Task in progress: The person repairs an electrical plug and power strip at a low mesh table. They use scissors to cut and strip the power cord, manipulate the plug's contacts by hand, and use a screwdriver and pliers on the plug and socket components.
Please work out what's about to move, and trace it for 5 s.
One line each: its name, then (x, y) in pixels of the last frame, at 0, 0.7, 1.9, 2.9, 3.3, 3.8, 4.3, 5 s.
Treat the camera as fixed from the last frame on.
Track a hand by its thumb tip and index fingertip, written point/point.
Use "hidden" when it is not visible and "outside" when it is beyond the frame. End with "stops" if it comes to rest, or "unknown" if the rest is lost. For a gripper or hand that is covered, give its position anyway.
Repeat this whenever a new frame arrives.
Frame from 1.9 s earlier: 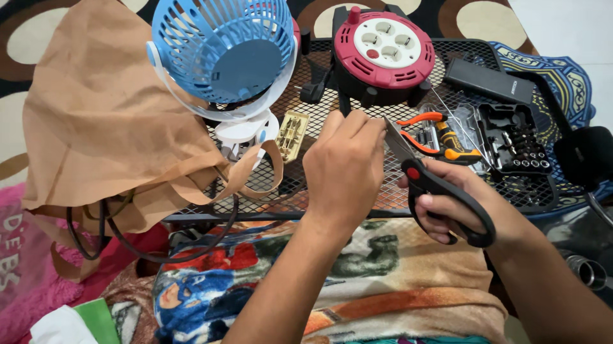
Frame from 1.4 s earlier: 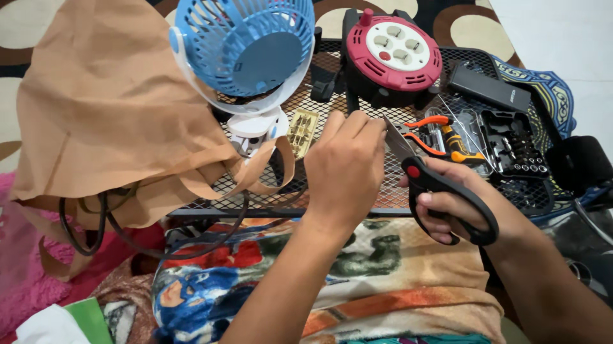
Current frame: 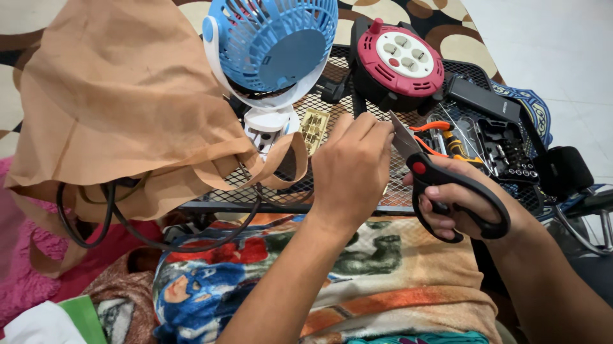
black scissors with red pivot: (434, 179) (444, 186) (437, 186) (430, 182) (434, 194) (406, 176) (423, 182) (423, 182)
left hand: (391, 140)/(390, 133) (397, 150)/(403, 140) (394, 141)/(397, 130) (384, 147)/(385, 136) (369, 130)/(365, 128) (394, 142)/(390, 141) (408, 150)/(404, 149) (416, 156)/(413, 152)
right hand: (432, 196)/(408, 179) (435, 201)/(413, 185) (428, 201)/(411, 188) (425, 195)/(404, 183) (425, 211)/(418, 196) (401, 197)/(405, 165) (423, 155)/(423, 141) (418, 141)/(403, 145)

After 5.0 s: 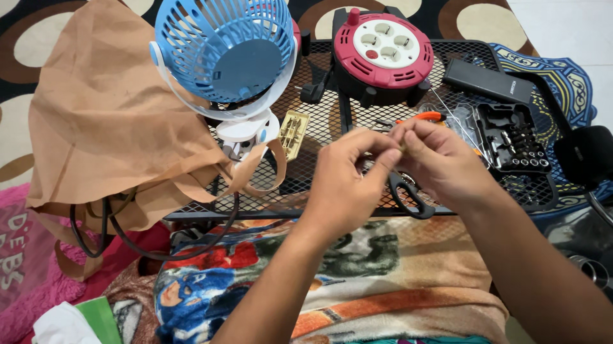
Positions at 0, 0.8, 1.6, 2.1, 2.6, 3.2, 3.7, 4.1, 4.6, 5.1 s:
black scissors with red pivot: (401, 184) (420, 173) (410, 178) (411, 177) (413, 178) (420, 174) (428, 173) (435, 176) (442, 181) (431, 185)
small brass contact piece: (401, 148) (375, 126) (369, 133) (368, 133) (364, 129) (380, 131) (385, 130) (383, 123) (386, 123) (379, 134)
left hand: (397, 153)/(396, 149) (367, 135)/(365, 136) (363, 137)/(362, 137) (364, 138)/(361, 138) (358, 131)/(358, 128) (376, 135)/(374, 132) (381, 131)/(379, 132) (382, 130)/(371, 115) (390, 130)/(409, 119) (388, 143)/(391, 154)
right hand: (407, 135)/(394, 140) (437, 193)/(413, 160) (443, 176)/(410, 171) (437, 182)/(412, 173) (434, 185)/(415, 176) (434, 180)/(416, 171) (438, 184)/(412, 169) (440, 185)/(422, 179) (458, 192)/(415, 178) (458, 192)/(409, 180)

